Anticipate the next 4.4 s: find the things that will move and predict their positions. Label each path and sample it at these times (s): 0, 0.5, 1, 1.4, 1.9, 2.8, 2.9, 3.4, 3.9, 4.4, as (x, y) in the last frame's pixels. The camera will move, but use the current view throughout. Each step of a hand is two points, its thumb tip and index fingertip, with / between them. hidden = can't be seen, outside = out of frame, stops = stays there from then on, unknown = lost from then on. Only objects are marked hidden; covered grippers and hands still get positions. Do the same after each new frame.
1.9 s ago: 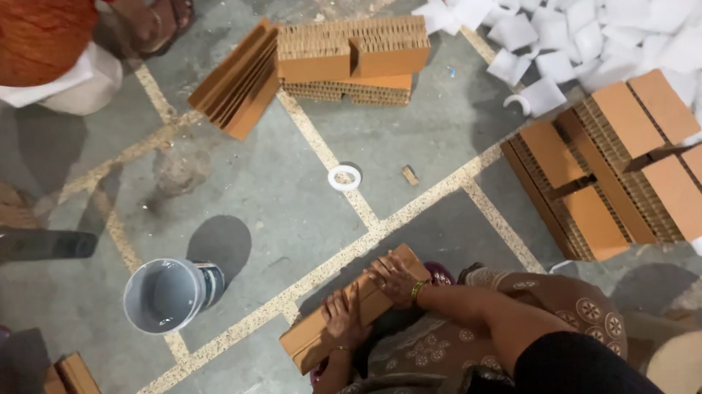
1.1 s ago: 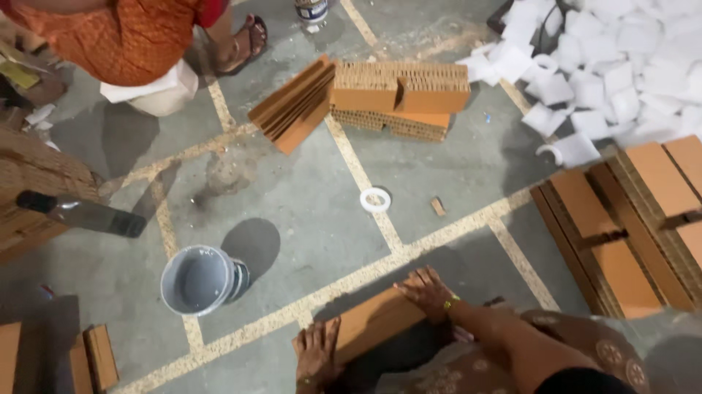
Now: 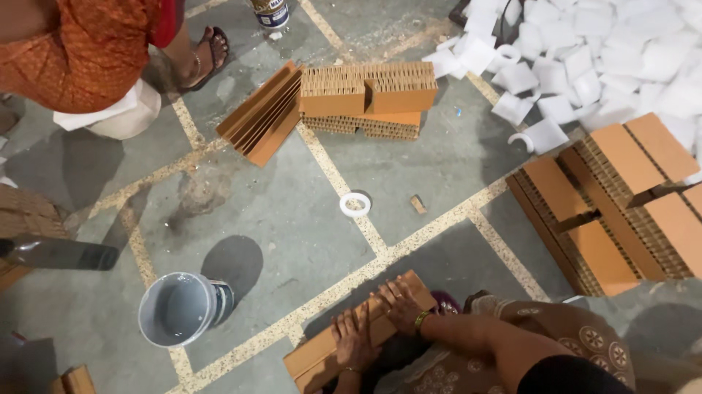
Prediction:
left hand: (383, 348)/(363, 302) (362, 355)/(346, 311) (336, 382)/(322, 333) (333, 379)/(319, 331) (375, 351)/(346, 313) (332, 387)/(312, 338) (331, 386)/(311, 338) (332, 382)/(311, 340) (384, 352)/(365, 308) (385, 353)/(365, 310)
right hand: (385, 314)/(370, 290) (382, 309)/(367, 295) (411, 314)/(382, 289) (400, 306)/(379, 284) (361, 330)/(351, 316) (404, 315)/(380, 295) (405, 316)/(381, 297) (402, 307)/(380, 294) (389, 322)/(373, 303) (391, 317)/(370, 302)

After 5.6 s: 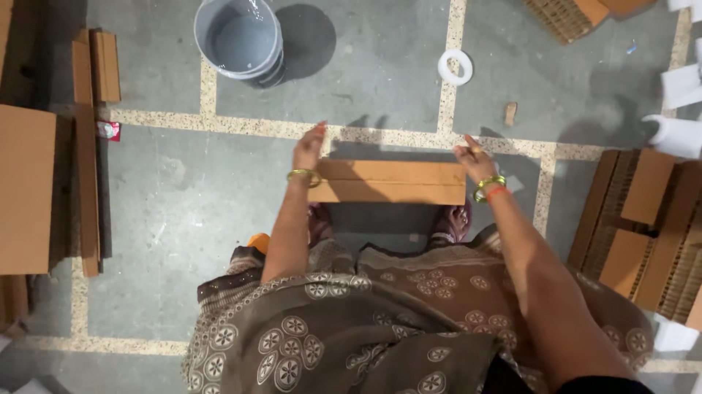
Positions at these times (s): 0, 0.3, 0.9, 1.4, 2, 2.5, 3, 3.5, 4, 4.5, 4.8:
brown honeycomb cardboard block with edge guard: (386, 182) (386, 182) (388, 183) (387, 175) (386, 180) (385, 175) (385, 175) (386, 175) (383, 180) (386, 144) (383, 169)
left hand: (327, 135)/(325, 126) (290, 125)/(302, 127) (313, 137)/(318, 136) (275, 147)/(288, 153) (307, 193)/(305, 193) (302, 186)/(299, 184) (265, 168)/(261, 165) (174, 173)/(178, 170) (265, 166)/(248, 164) (280, 138)/(297, 145) (279, 163)/(297, 176)
right hand: (452, 151)/(463, 135) (469, 141)/(462, 145) (466, 138)/(460, 136) (483, 148)/(480, 152) (471, 153)/(468, 161) (467, 154)/(465, 160) (465, 156)/(465, 158) (465, 153)/(465, 155) (468, 153)/(470, 164) (478, 142)/(472, 151) (472, 156)/(463, 169)

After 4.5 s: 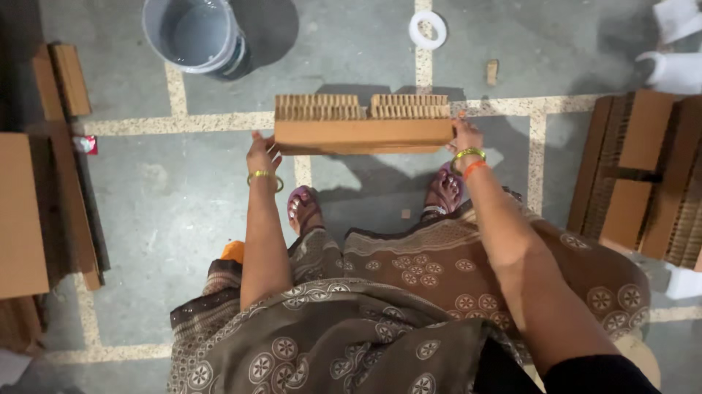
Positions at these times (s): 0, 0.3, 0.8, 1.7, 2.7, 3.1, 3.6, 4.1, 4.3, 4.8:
brown honeycomb cardboard block with edge guard: (364, 125) (366, 151) (367, 151) (365, 153) (368, 148) (372, 143) (363, 149) (364, 145) stops
left hand: (254, 132)/(275, 137) (259, 158)/(280, 169) (326, 133)/(319, 121) (352, 144)/(353, 131) (323, 138)/(315, 129) (292, 128)/(289, 127) (268, 128)/(266, 131) (269, 134)/(270, 138) (268, 136)/(271, 139) (319, 130)/(311, 124)
right hand: (461, 111)/(456, 122) (456, 127)/(450, 142) (404, 130)/(409, 108) (366, 143)/(368, 121) (415, 128)/(421, 111) (434, 123)/(442, 102) (444, 114)/(459, 103) (449, 115)/(455, 111) (450, 116)/(458, 111) (393, 128)/(396, 107)

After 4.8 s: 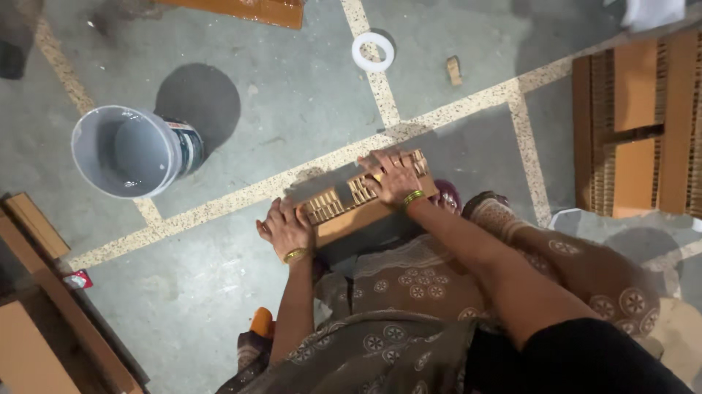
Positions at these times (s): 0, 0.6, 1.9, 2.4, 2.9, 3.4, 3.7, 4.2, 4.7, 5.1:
left hand: (296, 208)/(285, 201) (293, 210)/(281, 201) (337, 199)/(327, 183) (334, 194)/(323, 179) (262, 222)/(245, 216) (263, 221)/(256, 212) (287, 211)/(274, 200) (332, 193)/(326, 181) (303, 210)/(291, 198) (258, 219)/(253, 214)
right hand: (369, 176)/(364, 152) (369, 182)/(365, 157) (343, 196)/(335, 171) (337, 194)/(329, 174) (400, 158)/(404, 134) (403, 155)/(402, 131) (399, 156)/(403, 134) (335, 194)/(327, 175) (364, 178)/(364, 156) (406, 156)/(409, 132)

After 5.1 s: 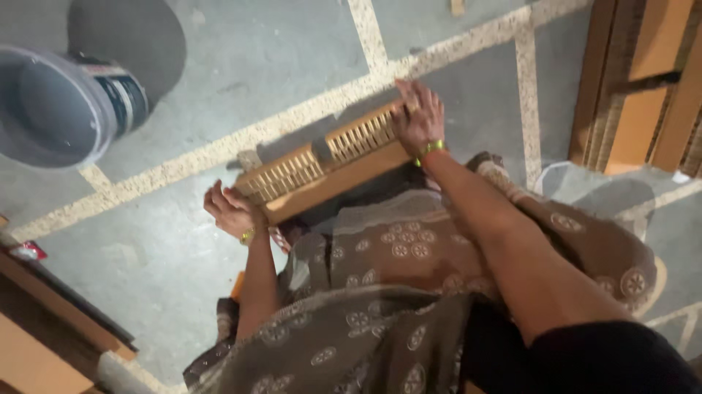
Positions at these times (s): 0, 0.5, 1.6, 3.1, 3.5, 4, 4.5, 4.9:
left hand: (225, 190)/(219, 182) (228, 192)/(221, 183) (311, 162)/(295, 148) (311, 151)/(300, 139) (312, 154)/(300, 139) (227, 190)/(211, 185) (230, 184)/(232, 178) (267, 167)/(249, 153)
right hand: (395, 111)/(399, 80) (394, 111)/(400, 78) (328, 152)/(321, 121) (315, 159)/(307, 137) (316, 160)/(306, 137) (396, 106)/(404, 73) (397, 101)/(398, 71) (365, 124)/(359, 97)

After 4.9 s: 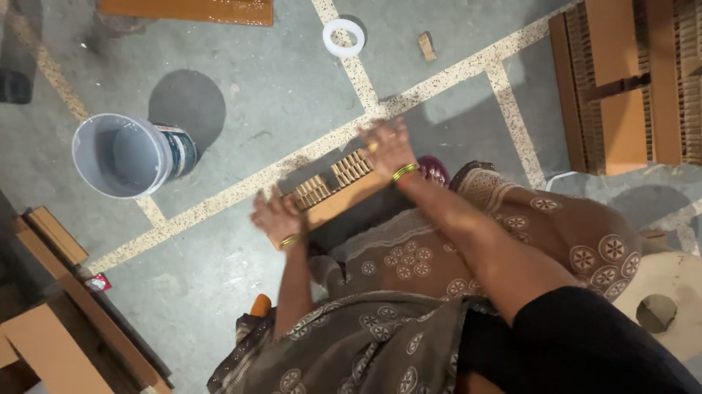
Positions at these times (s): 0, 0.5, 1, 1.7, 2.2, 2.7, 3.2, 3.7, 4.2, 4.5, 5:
left hand: (285, 195)/(271, 186) (322, 176)/(314, 168) (302, 196)/(290, 188) (253, 210)/(254, 205) (321, 183)/(309, 169) (319, 180)/(310, 171) (252, 206)/(234, 203) (253, 205)/(246, 201) (322, 181)/(310, 167) (324, 177)/(314, 167) (276, 187)/(259, 178)
right hand: (366, 157)/(360, 136) (326, 178)/(316, 162) (351, 170)/(339, 150) (383, 136)/(385, 113) (323, 181)/(311, 161) (323, 180)/(312, 162) (380, 126)/(380, 101) (378, 127)/(378, 105) (324, 182)/(313, 164) (324, 177)/(313, 159) (338, 165)/(332, 138)

